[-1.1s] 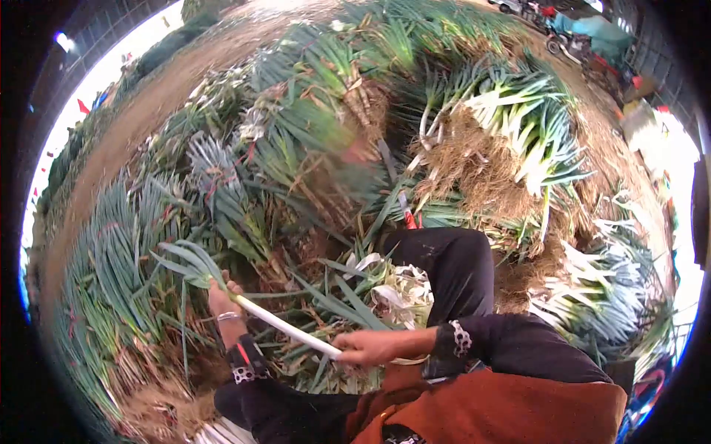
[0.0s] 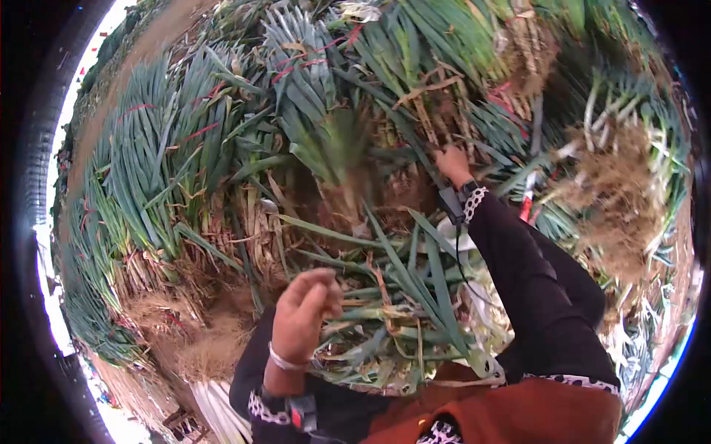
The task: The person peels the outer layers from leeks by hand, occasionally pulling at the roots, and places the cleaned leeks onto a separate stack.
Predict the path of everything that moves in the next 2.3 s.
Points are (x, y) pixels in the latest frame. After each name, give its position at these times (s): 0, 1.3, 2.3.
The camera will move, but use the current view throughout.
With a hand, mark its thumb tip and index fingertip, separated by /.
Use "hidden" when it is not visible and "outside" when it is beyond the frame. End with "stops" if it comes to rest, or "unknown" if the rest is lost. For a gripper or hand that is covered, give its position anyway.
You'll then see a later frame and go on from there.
unpeeled leek with dry brown outer layers: (422, 109) (377, 272) (379, 283)
left hand: (321, 287)/(331, 276) (387, 356)/(382, 340) (399, 346)/(417, 343)
right hand: (435, 149)/(442, 153) (380, 261)/(371, 269) (377, 268)/(368, 271)

